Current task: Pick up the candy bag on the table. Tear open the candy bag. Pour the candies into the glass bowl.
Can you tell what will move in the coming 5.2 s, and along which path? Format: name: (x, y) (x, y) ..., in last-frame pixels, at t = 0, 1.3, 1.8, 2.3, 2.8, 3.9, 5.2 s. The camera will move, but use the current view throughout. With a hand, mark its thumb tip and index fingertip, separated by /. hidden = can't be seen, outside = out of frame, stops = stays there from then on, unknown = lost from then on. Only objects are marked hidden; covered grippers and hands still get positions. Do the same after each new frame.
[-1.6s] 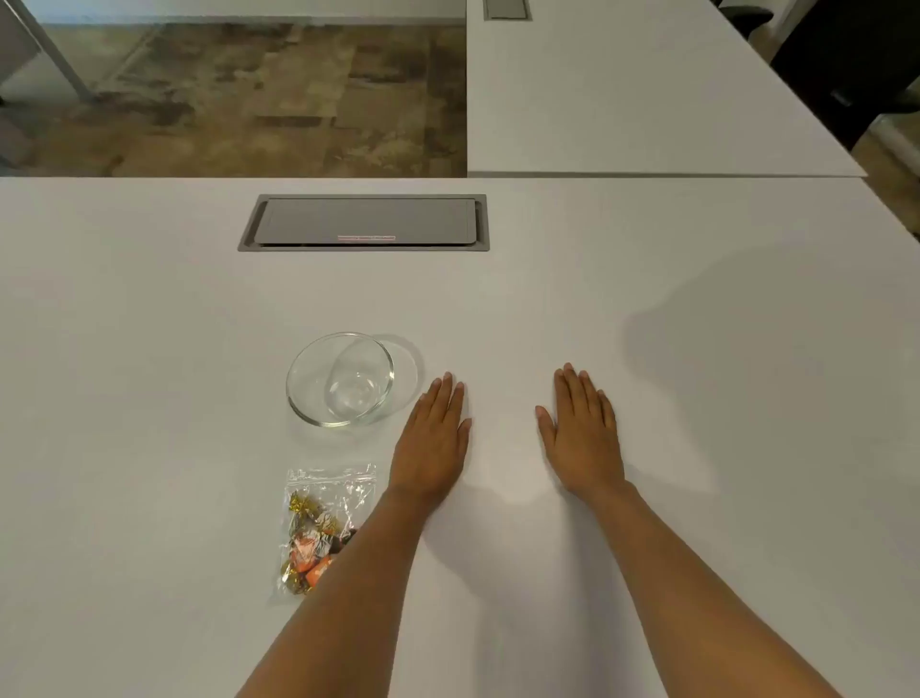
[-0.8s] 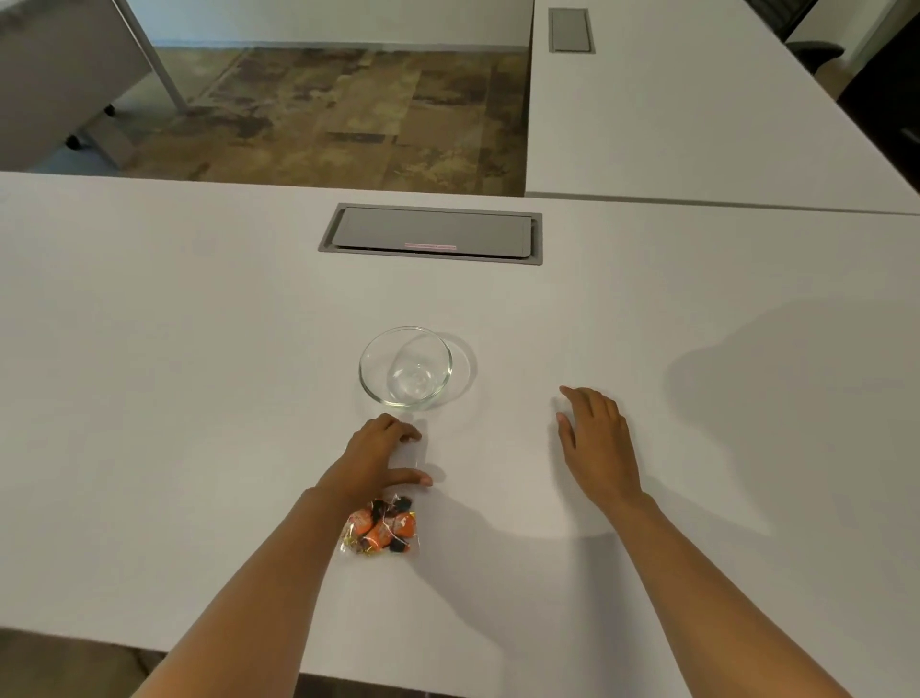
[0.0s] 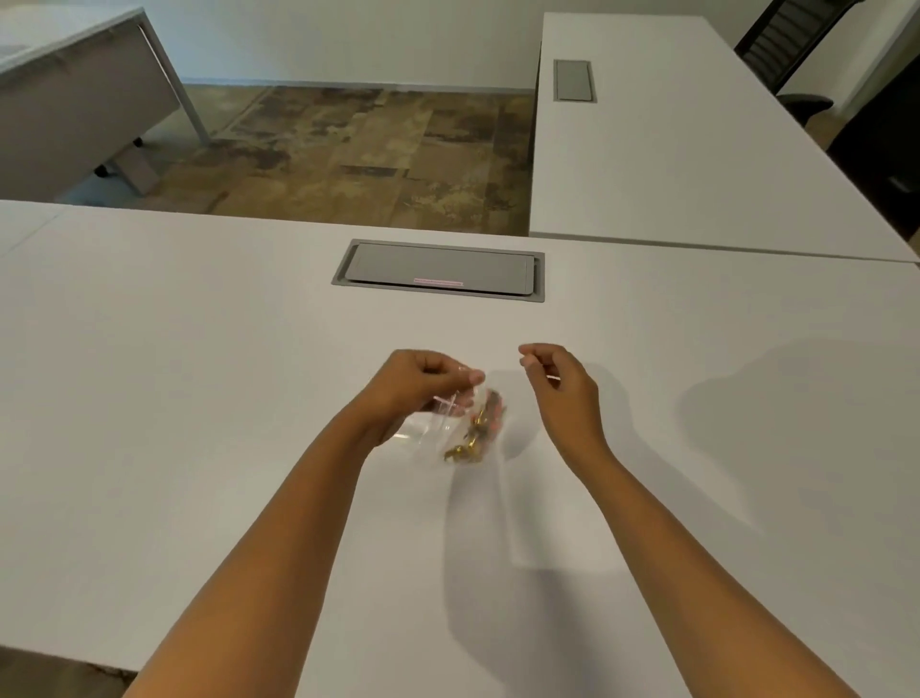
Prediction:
clear plastic candy bag: (469, 426) (468, 344) (462, 341) (449, 348) (452, 339) (454, 319) (439, 333)
orange and gold wrapped candies: (476, 432) (469, 359) (463, 358) (448, 361) (451, 354) (455, 324) (453, 343)
left hand: (479, 382)/(477, 388) (471, 305)/(461, 308) (458, 308)/(462, 311) (464, 302)/(453, 306) (455, 302)/(452, 302) (433, 283)/(429, 287) (410, 300)/(412, 293)
right hand: (531, 357)/(523, 347) (457, 320)/(468, 321) (461, 316)/(466, 321) (464, 312)/(469, 308) (462, 302)/(468, 296) (465, 314)/(468, 305) (467, 321)/(452, 338)

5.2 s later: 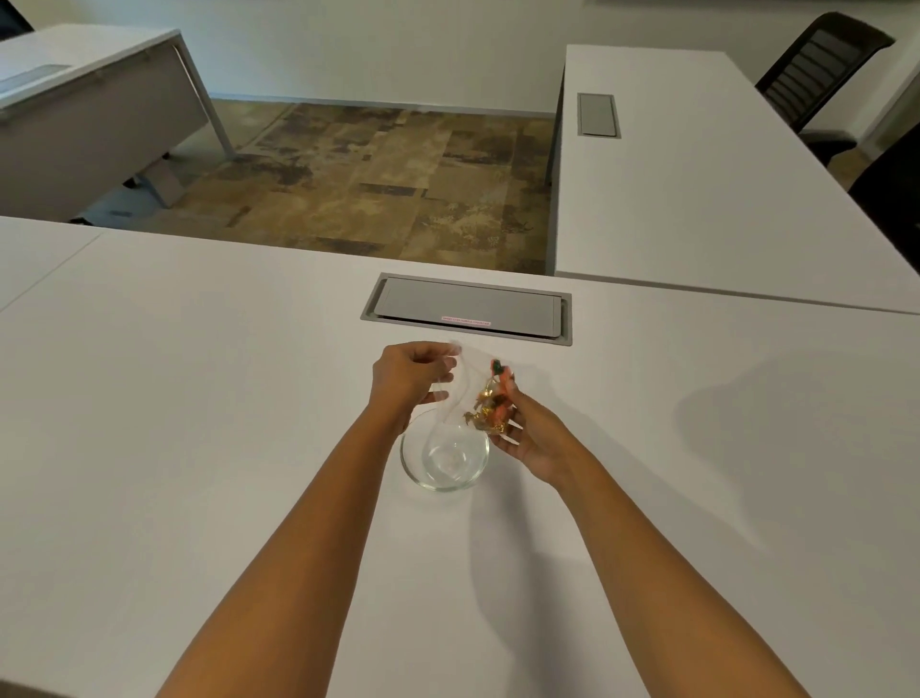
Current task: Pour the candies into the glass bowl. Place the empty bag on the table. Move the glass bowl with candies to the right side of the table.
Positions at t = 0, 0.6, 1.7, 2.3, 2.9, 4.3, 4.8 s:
clear plastic candy bag: (477, 391) (466, 422) (484, 413) (478, 547) (451, 577) (449, 557) (449, 557)
small glass bowl: (446, 450) (446, 450) (446, 450) (446, 450) (446, 450) (448, 447) (546, 400)
orange and gold wrapped candies: (492, 403) (475, 431) (443, 466) (443, 466) (443, 466) (443, 456) (539, 408)
left hand: (450, 359)/(452, 349) (421, 412)/(428, 399) (452, 402)/(447, 399) (452, 536)/(445, 516) (418, 553)/(402, 529) (403, 441)/(410, 429) (500, 389)/(505, 375)
right hand: (504, 378)/(487, 391) (490, 398)/(493, 390) (520, 392)/(525, 387) (506, 533)/(518, 524) (483, 561)/(504, 539) (441, 489)/(477, 431) (539, 440)/(577, 389)

